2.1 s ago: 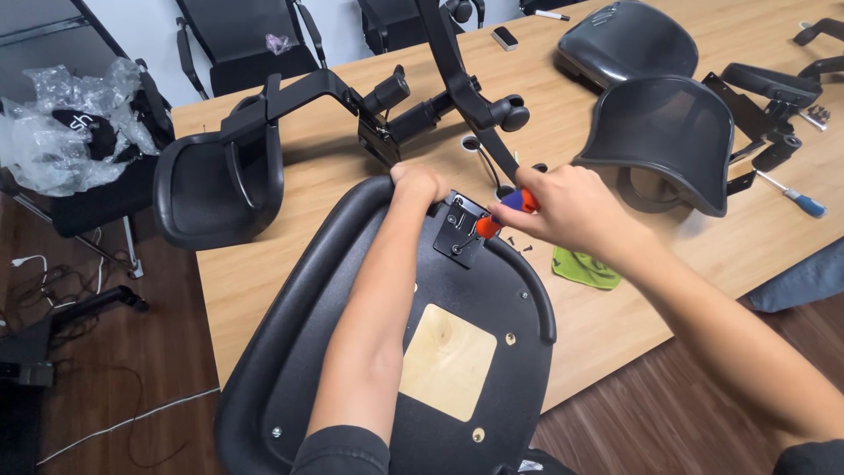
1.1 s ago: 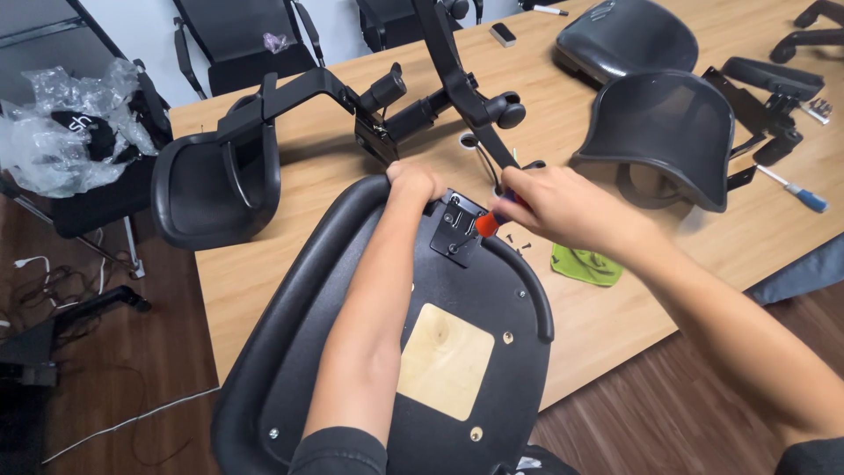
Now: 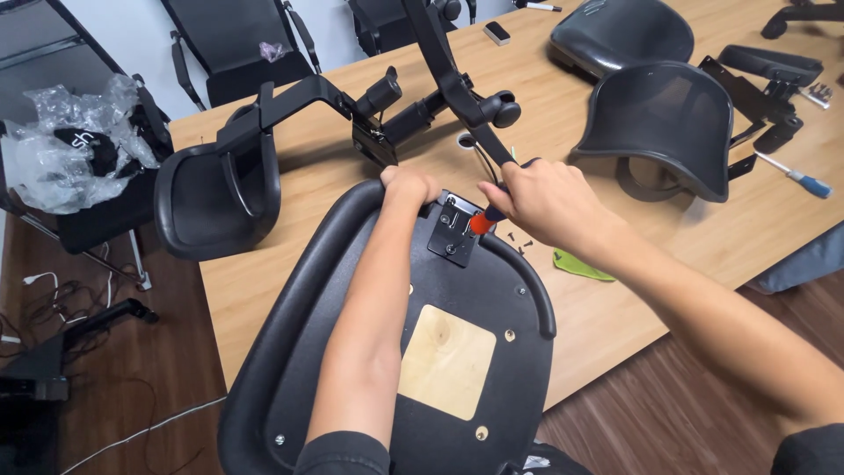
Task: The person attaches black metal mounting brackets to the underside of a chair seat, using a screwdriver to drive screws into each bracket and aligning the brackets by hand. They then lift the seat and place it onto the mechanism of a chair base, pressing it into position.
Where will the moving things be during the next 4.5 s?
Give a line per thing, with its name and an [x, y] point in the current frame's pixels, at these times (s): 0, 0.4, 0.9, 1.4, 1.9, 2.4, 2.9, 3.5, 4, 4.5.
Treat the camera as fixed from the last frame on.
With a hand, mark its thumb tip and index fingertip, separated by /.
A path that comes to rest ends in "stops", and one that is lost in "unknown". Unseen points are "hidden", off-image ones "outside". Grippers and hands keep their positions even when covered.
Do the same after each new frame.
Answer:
right hand: [485, 196]/[514, 194] [471, 194]/[498, 187] [472, 210]/[500, 196] [470, 208]/[498, 195] [498, 225]/[490, 201] [508, 220]/[509, 187] [486, 198]/[504, 182] [484, 206]/[498, 184] [490, 193]/[515, 184] [469, 207]/[503, 196]

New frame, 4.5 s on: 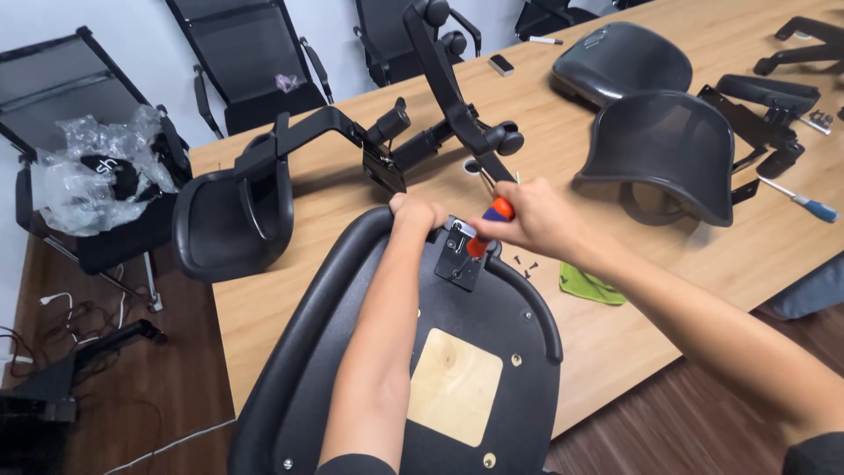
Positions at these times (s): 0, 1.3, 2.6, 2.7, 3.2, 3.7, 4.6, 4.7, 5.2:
orange and blue screwdriver: [480, 241] [512, 231] [506, 229] [505, 230] [503, 234] [509, 227] [485, 214] stops
right hand: [473, 231]/[506, 220] [515, 222]/[527, 212] [515, 232]/[519, 204] [515, 231]/[518, 206] [510, 236]/[514, 208] [513, 202]/[542, 207] [487, 199]/[501, 195] [478, 202]/[493, 199] [478, 198]/[493, 199]

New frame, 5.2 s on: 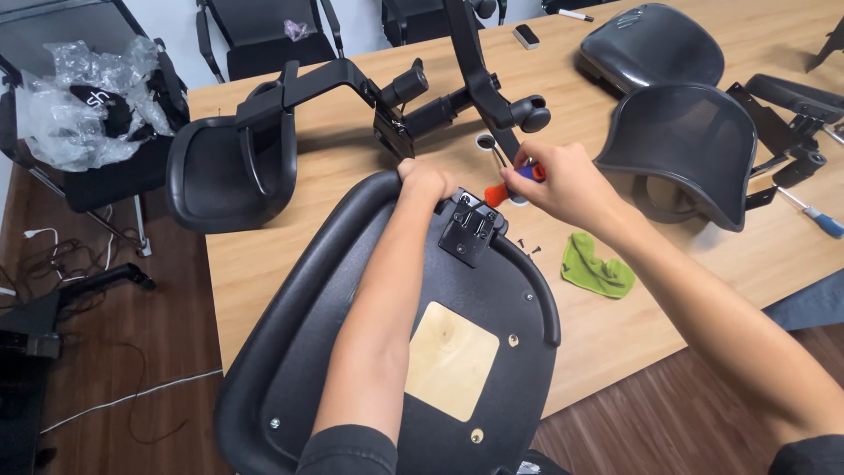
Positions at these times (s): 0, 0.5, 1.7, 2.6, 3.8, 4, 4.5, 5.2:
orange and blue screwdriver: [500, 193] [503, 188] [495, 192] [494, 185] [484, 195] [481, 202] [480, 242] [484, 239]
black chair seat with armrests: [405, 331] [406, 331] [406, 331] [405, 332] [388, 332] stops
left hand: [443, 183]/[439, 187] [443, 181]/[438, 185] [442, 182]/[438, 186] [441, 182]/[437, 186] [433, 169]/[417, 179] [432, 167]/[413, 181] [435, 169]/[414, 181] [437, 241]/[430, 222]
right hand: [502, 173]/[516, 175] [511, 162]/[528, 168] [500, 176]/[512, 174] [493, 158]/[513, 164] [491, 185]/[513, 181] [490, 197]/[509, 192] [500, 249]/[501, 234] [507, 239]/[502, 227]

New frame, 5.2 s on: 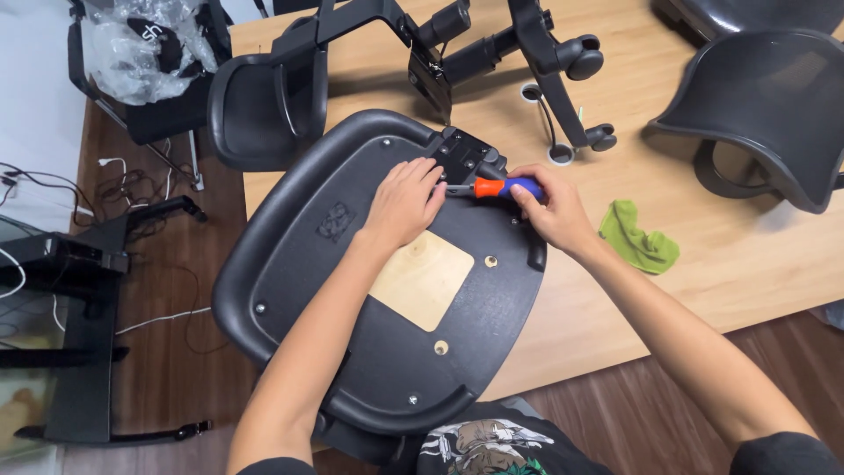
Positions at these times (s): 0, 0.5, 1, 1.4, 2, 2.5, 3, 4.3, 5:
orange and blue screwdriver: [491, 189] [566, 169] [569, 273] [587, 282] [608, 265] hidden hidden [594, 282] [594, 282]
black chair seat with armrests: [382, 270] [375, 265] [371, 261] [359, 254] [378, 267] [366, 274] [380, 267] [342, 205] [318, 202]
left hand: [442, 187]/[438, 167] [439, 201]/[435, 175] [437, 229]/[437, 203] [436, 231]/[435, 210] [509, 230]/[504, 206] [439, 285]/[428, 258] [251, 336]/[223, 332] [247, 259]/[258, 268] [218, 207]/[236, 215]
right hand: [514, 189]/[512, 177] [587, 179]/[576, 174] [584, 276]/[585, 278] [599, 288]/[603, 285] [595, 270]/[602, 253] [498, 207]/[491, 201] [499, 208]/[485, 210] [423, 102]/[433, 138] [410, 112]/[422, 103]

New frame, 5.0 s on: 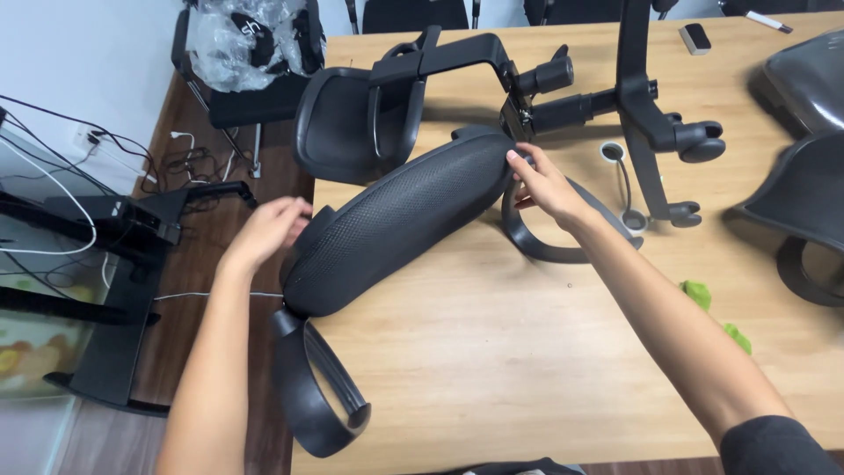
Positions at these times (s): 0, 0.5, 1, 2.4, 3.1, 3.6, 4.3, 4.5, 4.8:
black chair seat with armrests: [398, 219] [335, 239] stops
wheeled chair base with backrest: [522, 116] [516, 129] [505, 127] [600, 83] [690, 255] [712, 385] [510, 315] [508, 301] [505, 282]
left hand: [301, 202]/[313, 212] [452, 87]/[442, 95] [456, 61]/[434, 74] outside outside outside [829, 234]/[789, 150] [799, 217]/[747, 138] [742, 220]/[684, 150]
right hand: [510, 153]/[517, 145] [486, 94]/[501, 66] [457, 80]/[475, 47] outside outside outside [774, 311]/[756, 304] [749, 286]/[726, 276] [715, 270]/[687, 254]

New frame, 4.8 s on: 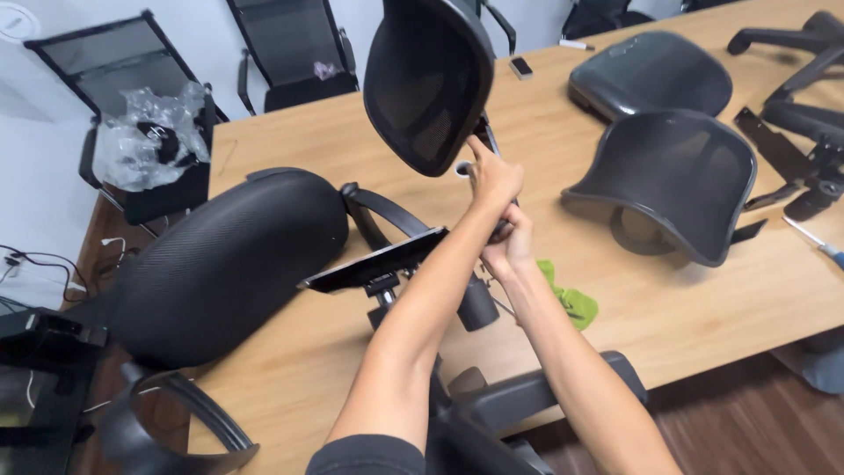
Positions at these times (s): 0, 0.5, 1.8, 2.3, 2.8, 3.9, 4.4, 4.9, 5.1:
black chair seat with armrests: [227, 267] [227, 267] [227, 267] [227, 267] [227, 267] [227, 267] [228, 260] [217, 247] [215, 241]
wheeled chair base with backrest: [382, 270] [391, 258] [411, 249] [414, 252] [411, 251] [394, 242] [389, 236] stops
left hand: [514, 171]/[461, 131] [497, 186]/[462, 166] [439, 150]/[416, 153] [376, 241]/[373, 242] [376, 231]/[375, 226] [337, 215]/[330, 214] [224, 267]/[164, 235] [206, 241]/[151, 215] [204, 233]/[150, 207]
right hand: [501, 210]/[487, 205] [496, 206]/[478, 211] [472, 244]/[456, 244] [460, 250]/[438, 249] [443, 251]/[420, 271] [482, 186]/[474, 187] [381, 216]/[385, 193] [369, 204]/[369, 192] [366, 193]/[365, 182]

